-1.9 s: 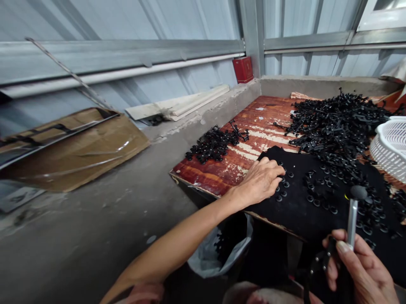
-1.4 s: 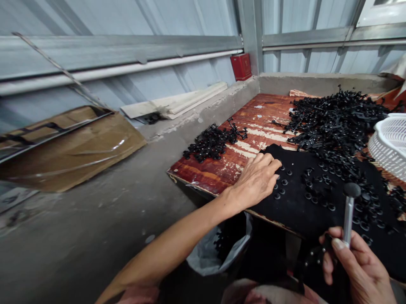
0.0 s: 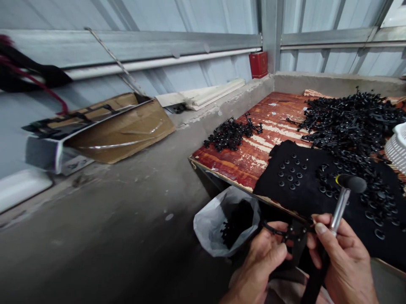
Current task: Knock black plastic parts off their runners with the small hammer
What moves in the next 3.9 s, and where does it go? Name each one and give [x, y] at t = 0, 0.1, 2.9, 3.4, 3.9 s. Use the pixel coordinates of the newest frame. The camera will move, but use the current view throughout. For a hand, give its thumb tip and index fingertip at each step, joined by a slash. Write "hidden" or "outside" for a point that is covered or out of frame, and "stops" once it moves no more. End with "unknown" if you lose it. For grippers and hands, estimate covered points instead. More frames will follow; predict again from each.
small metal hammer with yellow and black tips: [338, 218] [327, 220] hidden hidden [318, 209]
black plastic branched runner: [294, 233] [289, 234] [267, 179] stops
left hand: [286, 248]/[292, 233] [297, 256]/[303, 243] [278, 179]/[268, 182] stops
right hand: [315, 222]/[315, 219] [308, 226]/[306, 222] unknown

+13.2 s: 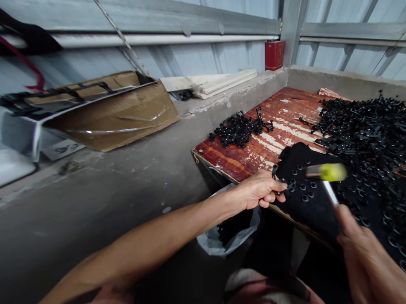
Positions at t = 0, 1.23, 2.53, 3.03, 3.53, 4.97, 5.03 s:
small metal hammer with yellow and black tips: [332, 197] hidden hidden hidden [331, 212] [362, 217] [329, 208]
black plastic branched runner: [278, 182] [285, 188] [289, 191] [289, 189] [291, 187] stops
left hand: [285, 188]/[281, 189] [294, 191]/[291, 192] [298, 189]/[299, 196] [298, 191]/[299, 196] [298, 190]/[300, 194] stops

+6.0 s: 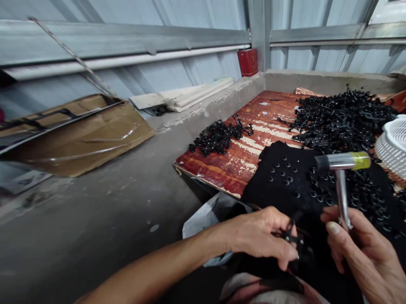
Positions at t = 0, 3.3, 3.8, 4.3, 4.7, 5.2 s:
small metal hammer with yellow and black tips: [342, 194] hidden hidden [322, 207] [315, 198] [294, 203]
black plastic branched runner: [293, 241] [287, 213] [286, 214] [286, 213] [282, 241] [270, 218]
left hand: [295, 259]/[290, 252] [286, 201]/[285, 205] [284, 201]/[284, 205] [286, 202]/[286, 207] [294, 222]/[287, 217] [273, 204]/[277, 208]

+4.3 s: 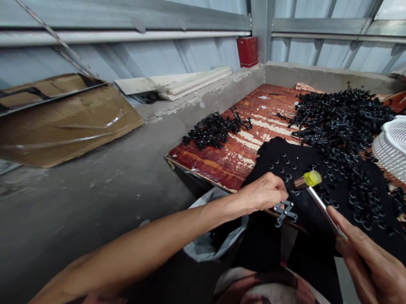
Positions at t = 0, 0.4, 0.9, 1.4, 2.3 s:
small metal hammer with yellow and black tips: [320, 204] [315, 195] [294, 201] [283, 189] hidden
black plastic branched runner: [284, 210] [281, 239] [269, 215] [269, 224] [251, 185]
left hand: [284, 199]/[284, 204] [294, 220]/[286, 214] [273, 201]/[276, 205] [273, 234]/[277, 233] [267, 175]/[259, 178]
right hand: [340, 245]/[330, 212] [302, 222]/[301, 220] [276, 224]/[276, 234] [278, 209]/[276, 208] unknown

